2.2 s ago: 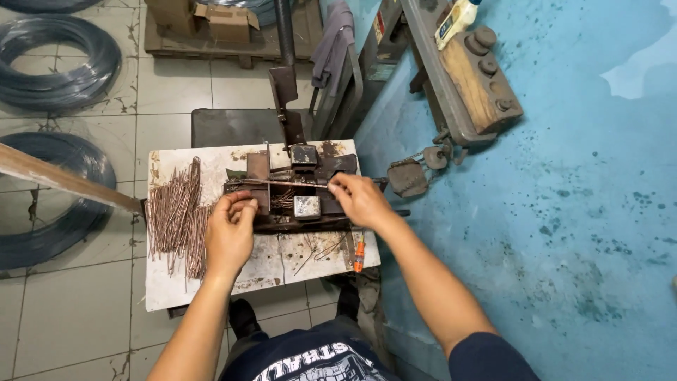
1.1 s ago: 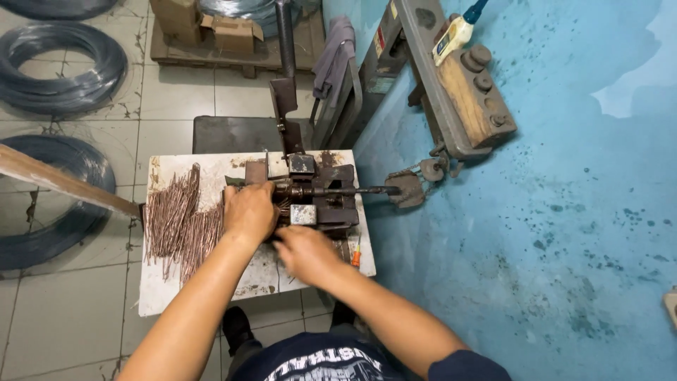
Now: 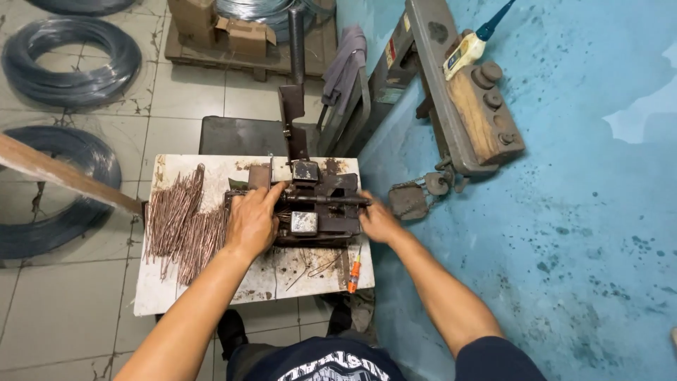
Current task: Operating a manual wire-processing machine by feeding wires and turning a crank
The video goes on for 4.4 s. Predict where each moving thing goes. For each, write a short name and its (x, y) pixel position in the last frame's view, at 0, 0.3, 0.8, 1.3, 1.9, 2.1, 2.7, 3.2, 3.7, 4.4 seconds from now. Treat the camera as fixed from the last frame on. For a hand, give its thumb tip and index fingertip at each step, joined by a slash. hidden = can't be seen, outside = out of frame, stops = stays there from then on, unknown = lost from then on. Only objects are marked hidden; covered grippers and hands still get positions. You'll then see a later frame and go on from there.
dark hinged clamp lever with handle: (297, 87) (297, 87) (299, 89) (309, 205) (310, 220) stops
metal hand crank: (366, 203) (365, 221) (370, 233) (403, 204) (367, 204) (367, 232) (368, 199) (377, 180) (367, 234) (366, 213)
left hand: (270, 221)/(279, 190) (278, 209)/(275, 174) (318, 51)/(294, 31) (346, 236)/(327, 240) (335, 272)/(326, 277) stops
right hand: (361, 215)/(358, 192) (354, 258)/(360, 234) (364, 269)/(355, 248) (418, 208)/(424, 200) (366, 226)/(372, 226) (374, 274)/(373, 262) (367, 187)/(368, 194) (409, 171)/(411, 161) (378, 281)/(379, 269) (364, 237)/(369, 238)

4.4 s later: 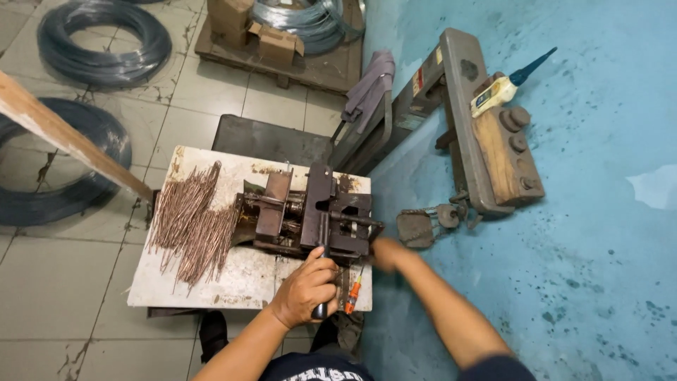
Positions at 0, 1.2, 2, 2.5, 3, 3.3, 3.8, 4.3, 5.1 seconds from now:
dark hinged clamp lever with handle: (322, 233) (323, 230) (332, 116) (332, 104) stops
metal hand crank: (376, 237) (386, 250) (439, 293) (427, 292) (418, 286) (411, 284) (394, 272) (388, 233) (388, 233)
left hand: (339, 295)/(329, 297) (350, 286)/(338, 289) (357, 114)/(347, 87) (327, 172)/(332, 144) (289, 224)/(285, 235) (293, 227)/(282, 237) (285, 224)/(280, 239) (208, 230)/(207, 221) (225, 202)/(223, 203)
right hand: (368, 260)/(373, 262) (362, 281)/(365, 275) (396, 285)/(428, 321) (387, 287)/(420, 310) (382, 286)/(413, 307) (378, 285)/(405, 307) (371, 285)/(383, 295) (330, 285)/(335, 279) (295, 301)/(297, 296)

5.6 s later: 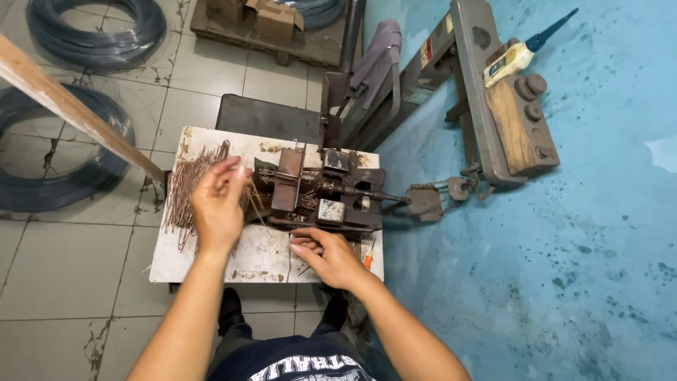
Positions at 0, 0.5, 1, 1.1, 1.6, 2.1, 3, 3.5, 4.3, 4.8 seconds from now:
dark hinged clamp lever with handle: (343, 75) (343, 75) (343, 75) (343, 75) (343, 75) (343, 75) (343, 75) (343, 75) (341, 93) (334, 205)
metal hand crank: (396, 206) (396, 206) (396, 206) (396, 206) (396, 206) (396, 206) (394, 187) (388, 215) (388, 226) (429, 225)
thin folded copper wire: (255, 203) (299, 204) (321, 183) (322, 184) (315, 184) hidden hidden hidden hidden hidden
left hand: (240, 172)/(240, 162) (271, 180)/(268, 173) (281, 186)/(290, 183) (292, 192)/(296, 180) (310, 197)/(308, 182) (297, 192)/(303, 186) (295, 199)/(309, 171) (298, 206)/(311, 173) (392, 41)/(368, 20) (376, 251)/(353, 254)
right hand: (293, 249)/(292, 233) (328, 237)/(326, 232) (364, 199)/(362, 195) (359, 195)/(356, 191) (339, 199)/(336, 195) (365, 229)/(359, 217) (388, 210)/(395, 172) (380, 230)/(382, 222) (375, 266)/(380, 242) (441, 252)/(436, 231)

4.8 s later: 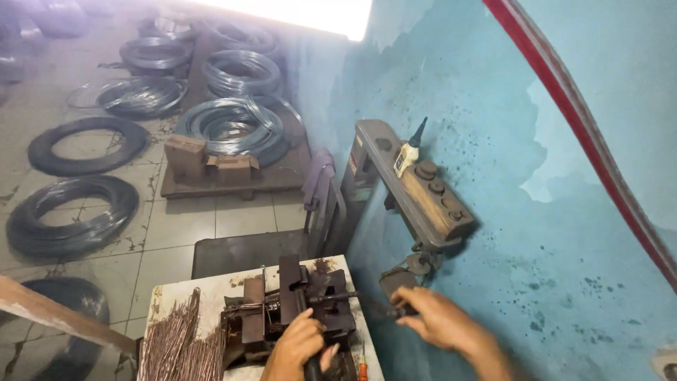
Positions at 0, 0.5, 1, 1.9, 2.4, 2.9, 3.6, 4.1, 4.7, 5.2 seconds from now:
dark hinged clamp lever with handle: (299, 312) (302, 320) (300, 318) (303, 317) (303, 316) (304, 317) (304, 316) (303, 317) (302, 293) (281, 207)
metal hand crank: (376, 304) (343, 275) (331, 300) (328, 293) (350, 300) (338, 262) (328, 298) (344, 279) (382, 311) (396, 332)
left hand: (338, 345)/(318, 355) (331, 380)/(323, 372) outside/(319, 376) outside/(319, 379) outside/(322, 376) outside/(322, 377) outside/(320, 375) outside/(321, 376) (345, 336)/(324, 329) (286, 210)/(276, 195)
right hand: (401, 325)/(391, 307) (355, 267)/(344, 249) (401, 339)/(394, 331) (401, 315)/(398, 306) (366, 325)/(375, 324) (372, 242)/(372, 231) (396, 330)/(393, 319) (351, 273)/(349, 272) (370, 345)/(405, 357) (379, 350)/(406, 359)

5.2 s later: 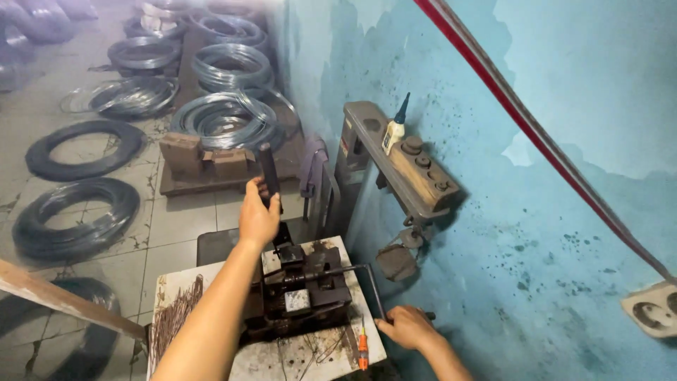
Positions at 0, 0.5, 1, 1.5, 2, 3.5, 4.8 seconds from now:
metal hand crank: (376, 292) (360, 285) (316, 256) (316, 256) (316, 256) (316, 256) (341, 266)
left hand: (275, 194)/(265, 181) (269, 244)/(270, 231) (210, 325)/(208, 321) (225, 314)/(217, 309) (199, 291)/(191, 306) (271, 297)/(267, 278) (262, 299)/(264, 264)
right hand: (375, 322)/(400, 328) (370, 319)/(382, 317) (357, 326)/(357, 312) (347, 370)/(350, 358) (340, 358)/(341, 349) (296, 272)/(296, 274) (350, 285)/(358, 293)

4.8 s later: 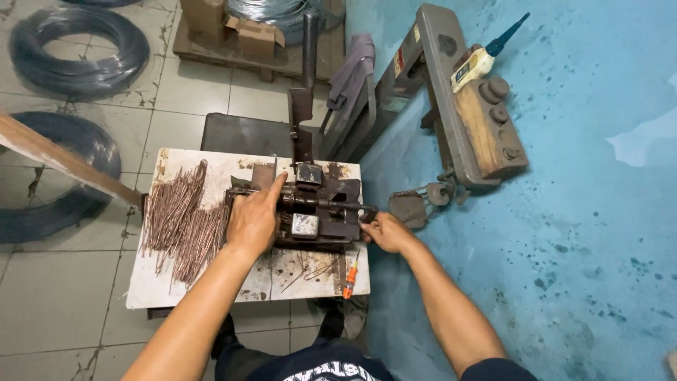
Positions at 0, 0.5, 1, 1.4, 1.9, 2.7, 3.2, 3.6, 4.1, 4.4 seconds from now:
dark hinged clamp lever with handle: (307, 90) (307, 90) (307, 93) (315, 187) (312, 225) stops
metal hand crank: (371, 215) (368, 232) (369, 235) (398, 237) (369, 189) (375, 178) (380, 232) (366, 191) (388, 186) (366, 188)
left hand: (270, 216)/(281, 180) (273, 220)/(288, 181) (321, 56)/(291, 35) (360, 170)/(335, 178) (335, 272)/(323, 277) stops
right hand: (364, 227)/(368, 238) (366, 250)/(364, 235) (352, 273)/(362, 246) (402, 277)/(399, 264) (375, 173)/(375, 161) (386, 155)/(391, 145) (410, 278)/(407, 267) (365, 185)/(362, 182) (421, 197)/(421, 190) (366, 183)/(367, 183)

